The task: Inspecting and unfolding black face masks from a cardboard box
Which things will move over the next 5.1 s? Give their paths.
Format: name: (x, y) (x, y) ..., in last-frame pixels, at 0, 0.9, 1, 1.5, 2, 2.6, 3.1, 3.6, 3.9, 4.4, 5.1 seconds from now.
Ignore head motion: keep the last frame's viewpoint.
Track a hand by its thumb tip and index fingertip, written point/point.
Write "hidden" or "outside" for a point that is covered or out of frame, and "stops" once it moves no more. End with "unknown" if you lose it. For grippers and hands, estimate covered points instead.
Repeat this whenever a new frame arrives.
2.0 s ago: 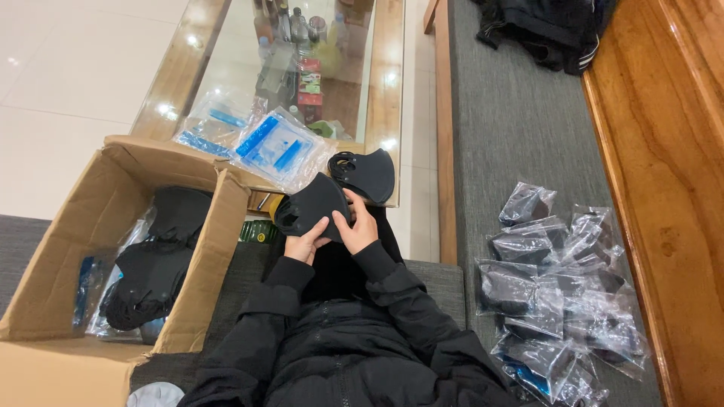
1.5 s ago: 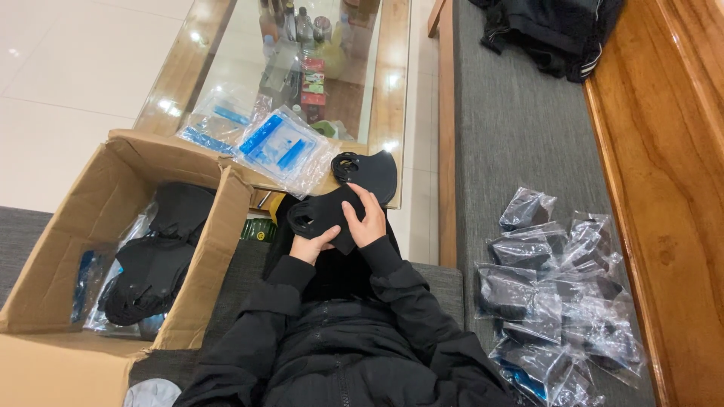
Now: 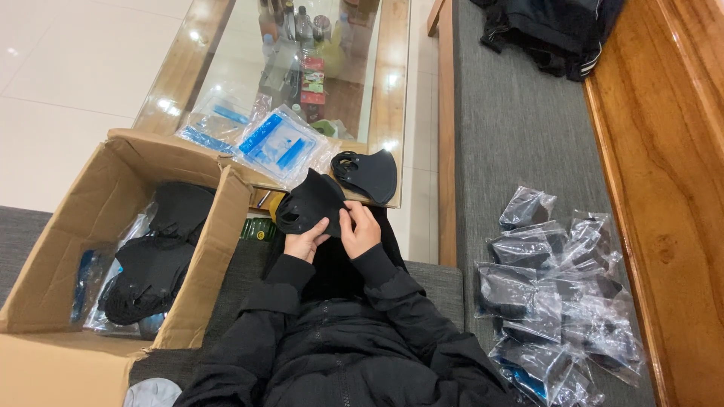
black face mask: (311, 201) (366, 171) stops
right hand: (342, 211)/(343, 205) (387, 185)/(391, 182) (387, 186)/(393, 182) (387, 188)/(400, 179) (337, 217)/(349, 198) (342, 218)/(349, 198) (339, 220)/(350, 194) (338, 221)/(347, 192) (335, 223)/(335, 210) (340, 222)/(338, 215) (345, 218)/(345, 213)

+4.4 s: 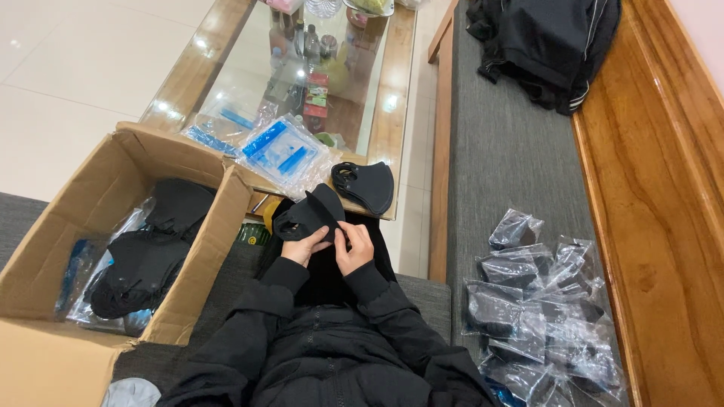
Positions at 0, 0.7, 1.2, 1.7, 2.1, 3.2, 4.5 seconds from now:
black face mask: (307, 216) (313, 214) (355, 180) (366, 185) stops
right hand: (338, 230)/(337, 223) (343, 226)/(343, 221) (372, 199)/(375, 197) (383, 198)/(390, 194) (380, 201)/(388, 190) (335, 217)/(348, 193) (326, 226)/(328, 222)

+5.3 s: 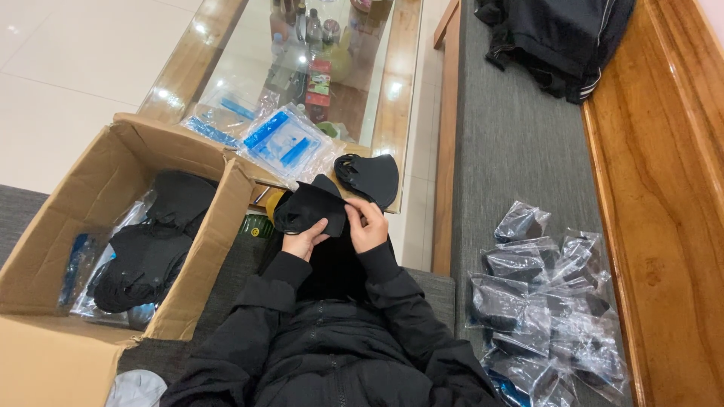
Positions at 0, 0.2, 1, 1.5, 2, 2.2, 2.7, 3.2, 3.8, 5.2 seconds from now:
stack of black face masks: (310, 208) (308, 211) (310, 207) (310, 206) (313, 207) (313, 207) (319, 213) (326, 219) (317, 215) (311, 207)
black face mask: (313, 208) (332, 189) (369, 172) stops
left hand: (329, 217)/(314, 207) (327, 217)/(314, 207) (327, 214)/(317, 209) (328, 214)/(319, 210) (330, 215)/(318, 206) (332, 214)/(318, 204) (337, 219)/(328, 211) (341, 225)/(333, 221) (336, 221)/(326, 213) (334, 220)/(317, 206)
right hand: (348, 205)/(348, 199) (362, 195)/(364, 188) (388, 193)/(395, 189) (382, 194)/(390, 184) (362, 198)/(373, 187) (332, 214)/(344, 195) (343, 207)/(354, 183) (348, 203)/(348, 187) (337, 211)/(342, 211) (349, 206)/(349, 202)

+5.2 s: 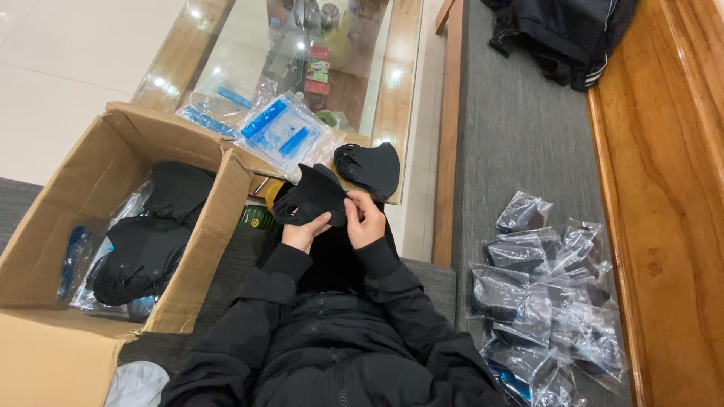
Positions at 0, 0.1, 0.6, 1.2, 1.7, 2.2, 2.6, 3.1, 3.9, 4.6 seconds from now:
stack of black face masks: (310, 199) (306, 205) (310, 197) (311, 196) (313, 199) (314, 200) (317, 202) (326, 210) stops
black face mask: (313, 196) (329, 185) (370, 164) stops
left hand: (333, 212)/(317, 198) (332, 213)/(317, 202) (331, 211)/(313, 197) (330, 210)/(313, 198) (333, 214)/(317, 201) (336, 216)/(322, 201) (335, 213)/(324, 203) (343, 217)/(335, 213) stops
right hand: (348, 199)/(348, 195) (358, 192)/(361, 187) (391, 180)/(395, 181) (388, 186)/(391, 177) (386, 188)/(388, 176) (339, 206)/(351, 184) (343, 207)/(350, 185) (345, 197)/(352, 171) (347, 194)/(346, 189) (340, 201)/(341, 186)

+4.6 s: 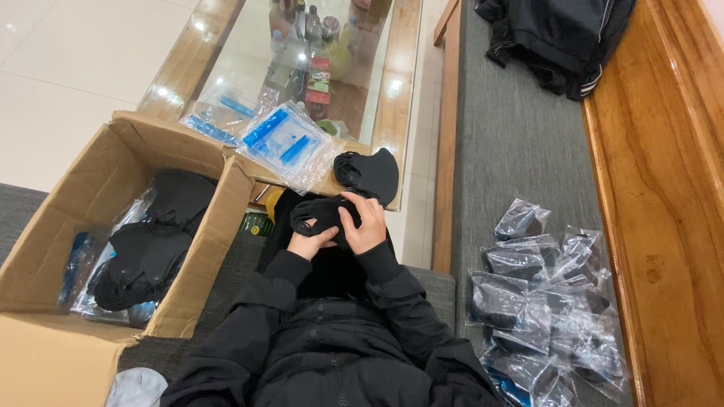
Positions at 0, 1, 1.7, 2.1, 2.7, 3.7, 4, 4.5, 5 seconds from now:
stack of black face masks: (322, 217) (312, 203) (312, 202) (313, 203) (317, 206) (324, 209) (322, 207) (321, 207) (309, 212)
black face mask: (322, 215) (353, 173) (369, 171) stops
black face mask: hidden hidden hidden hidden hidden hidden (321, 204) (325, 200) (333, 186)
left hand: (341, 224)/(334, 222) (328, 216)/(313, 206) (330, 215)/(314, 204) (329, 214)/(314, 204) (334, 217)/(321, 205) (336, 220)/(331, 219) (335, 218)/(329, 215) (343, 222)/(332, 216) (329, 216)/(306, 214)
right hand: (340, 208)/(341, 194) (369, 191)/(369, 187) (388, 186)/(398, 177) (385, 186)/(392, 176) (362, 207)/(368, 195) (348, 221)/(357, 195) (345, 221)/(349, 213) (351, 216)/(350, 211) (363, 197)/(362, 191)

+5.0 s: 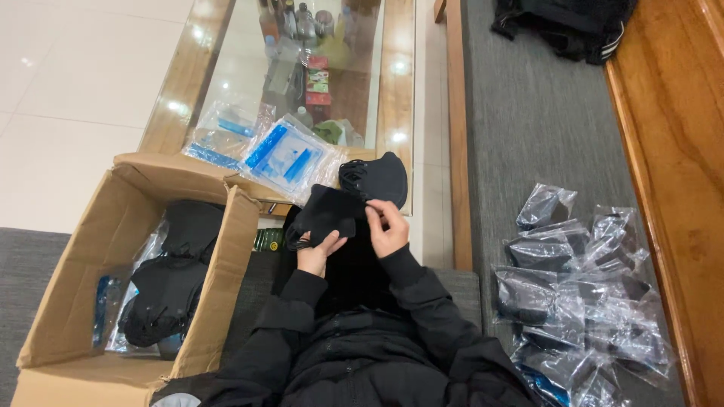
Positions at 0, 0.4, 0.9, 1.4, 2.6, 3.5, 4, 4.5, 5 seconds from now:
black face mask: (330, 211) (374, 174) (370, 175) (375, 175) (375, 175) (375, 175) hidden hidden hidden
black face mask: hidden hidden hidden hidden (314, 214) (353, 176) (371, 172) stops
right hand: (368, 207)/(367, 202) (397, 184)/(401, 180) (395, 189)/(400, 179) (372, 198)/(372, 192) (340, 222)/(342, 217) (373, 189)/(378, 184) (393, 184)/(402, 175) (390, 188)/(399, 173) (375, 195)/(380, 184)

